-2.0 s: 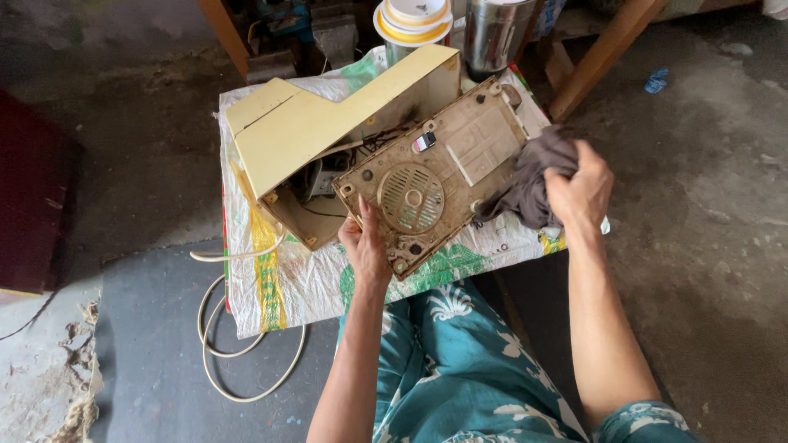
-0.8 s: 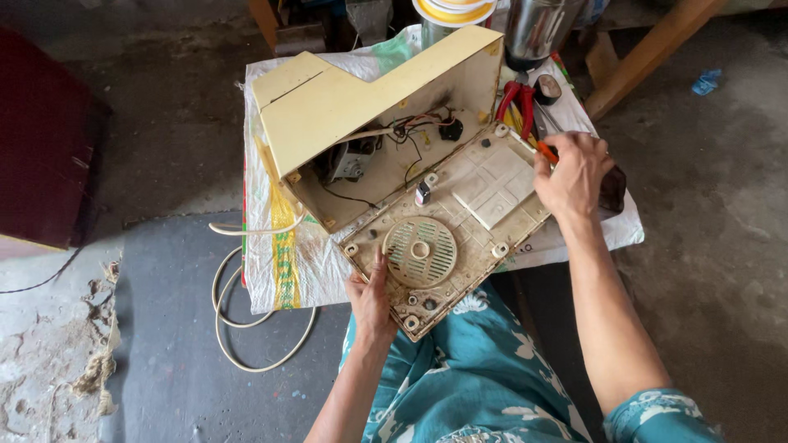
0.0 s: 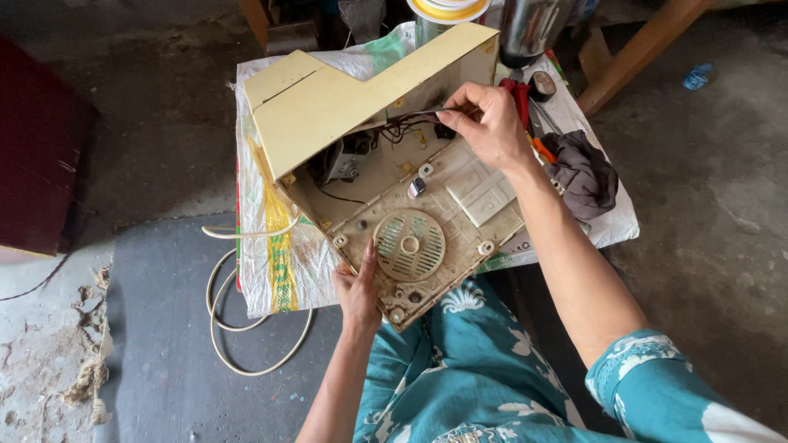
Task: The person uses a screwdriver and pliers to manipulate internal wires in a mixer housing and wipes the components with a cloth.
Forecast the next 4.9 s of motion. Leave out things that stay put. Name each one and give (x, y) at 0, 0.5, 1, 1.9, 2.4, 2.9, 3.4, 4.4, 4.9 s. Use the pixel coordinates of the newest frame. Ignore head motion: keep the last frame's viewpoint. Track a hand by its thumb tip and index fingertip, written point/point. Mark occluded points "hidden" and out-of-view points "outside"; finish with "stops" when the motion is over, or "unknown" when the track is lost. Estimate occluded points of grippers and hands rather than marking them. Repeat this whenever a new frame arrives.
beige mixer base plate with round vent: (441, 224) (438, 198) stops
black wire with white sleeve: (420, 114) (435, 142) (440, 145) (439, 115) (442, 124) (433, 153) (438, 154) (414, 119) (409, 123)
left hand: (370, 247)/(363, 243) (363, 221)/(360, 213) (368, 219)/(365, 210) (372, 223)/(370, 215) (371, 220)/(364, 213) (370, 219)/(363, 212) (372, 217)/(358, 212) (371, 219)/(365, 212) (371, 219)/(370, 213)
right hand: (441, 118)/(446, 118) (462, 161)/(460, 152) (470, 184)/(459, 172) (441, 149)/(452, 99) (447, 164)/(453, 123) (453, 206)/(442, 176) (456, 204)/(448, 177) (427, 150)/(416, 125) (421, 146)/(410, 128)

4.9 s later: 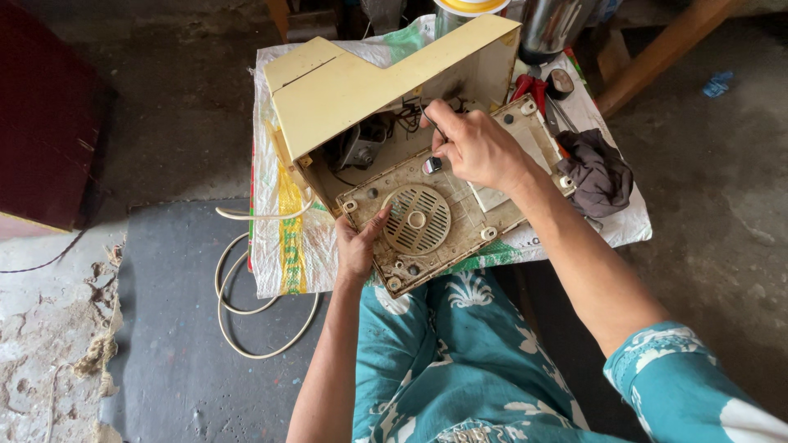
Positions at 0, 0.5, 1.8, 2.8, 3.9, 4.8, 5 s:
beige mixer base plate with round vent: (453, 194) (454, 197) (457, 196) (456, 198) (464, 220) (459, 217) (457, 213)
thin black wire: (342, 180) (342, 180) (342, 180) (342, 180) (342, 180) (350, 164) (349, 140)
left hand: (386, 212)/(385, 205) (387, 213)/(387, 206) (389, 212)/(386, 205) (394, 222)/(391, 207) (409, 249)/(398, 236) (407, 246)/(396, 230) (405, 243)/(395, 229)
right hand: (441, 140)/(431, 122) (436, 141)/(438, 131) (439, 151)/(435, 133) (437, 149)/(443, 149) (431, 165)/(439, 149) (370, 164)/(376, 166) (364, 146)/(371, 144)

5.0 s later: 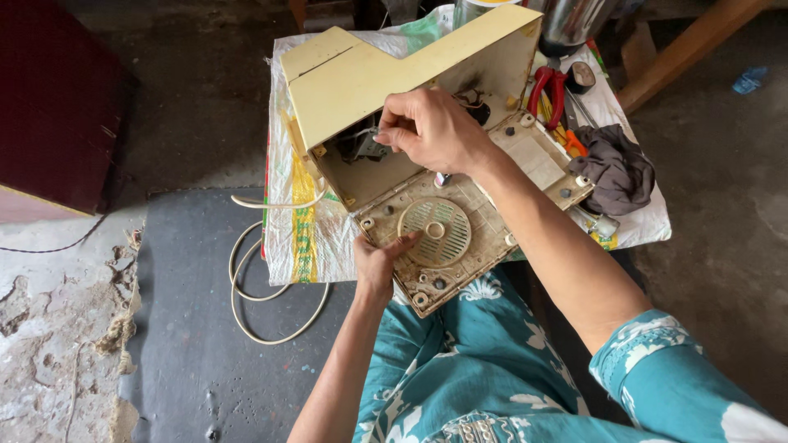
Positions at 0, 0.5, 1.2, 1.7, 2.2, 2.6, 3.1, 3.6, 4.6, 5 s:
beige mixer base plate with round vent: (470, 209) (470, 194) stops
thin black wire: (364, 133) (390, 174) (426, 168) (425, 141) (424, 145) (435, 133) (436, 143) (436, 147) (418, 142) (417, 142)
left hand: (416, 238)/(407, 224) (405, 213)/(394, 196) (405, 196)/(372, 190) stops
right hand: (379, 139)/(386, 137) (425, 171)/(416, 158) (466, 186)/(468, 183) (457, 145)/(453, 142) (455, 149)/(453, 148) (453, 147)/(465, 150) (454, 147)/(468, 149) (455, 149)/(463, 149) (444, 154)/(456, 156) (446, 162)/(456, 154)

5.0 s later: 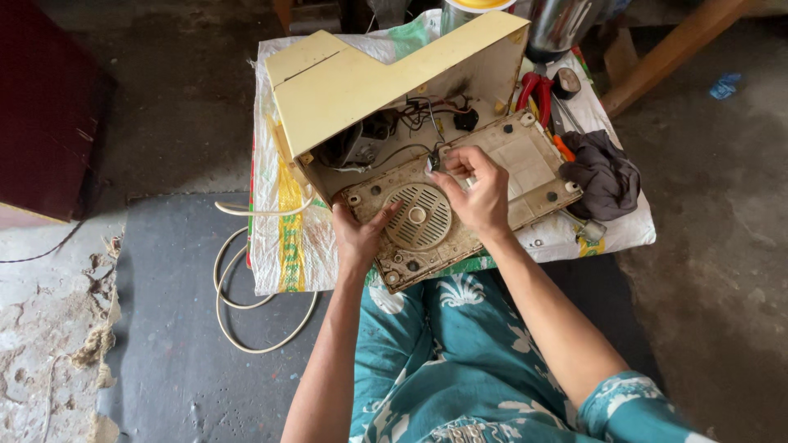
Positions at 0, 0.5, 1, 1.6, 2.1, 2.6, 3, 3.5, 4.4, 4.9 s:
right hand: (435, 169)/(445, 160) (441, 160)/(447, 155) (444, 159)/(444, 156) (443, 161)/(445, 165) (437, 155)/(447, 156) (442, 152)/(445, 161) (437, 156)/(445, 167) (451, 150)/(452, 149) stops

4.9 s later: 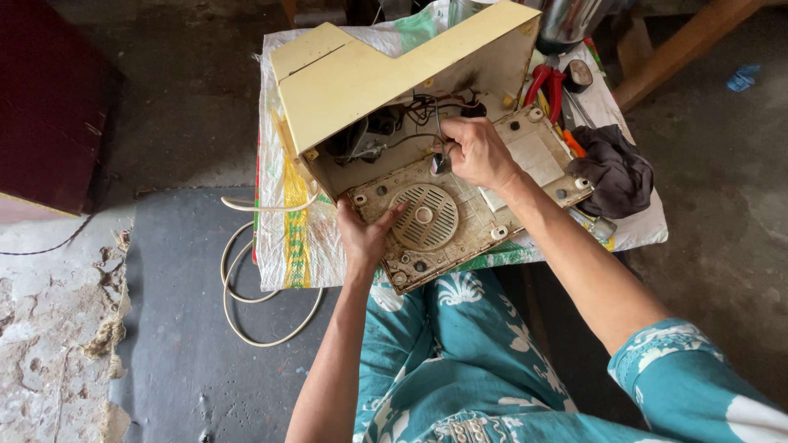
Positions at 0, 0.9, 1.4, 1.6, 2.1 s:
beige mixer base plate with round vent: (462, 196) (474, 211) (499, 186) (493, 160) (463, 135)
left hand: (403, 206)/(368, 193) (368, 206)/(375, 213) (365, 200)/(385, 200) (347, 191)/(386, 195) (329, 191)/(387, 203)
right hand: (455, 143)/(445, 143) (588, 219)/(610, 185) (605, 129)/(625, 92) (580, 103)/(606, 69) (549, 85)/(559, 73)

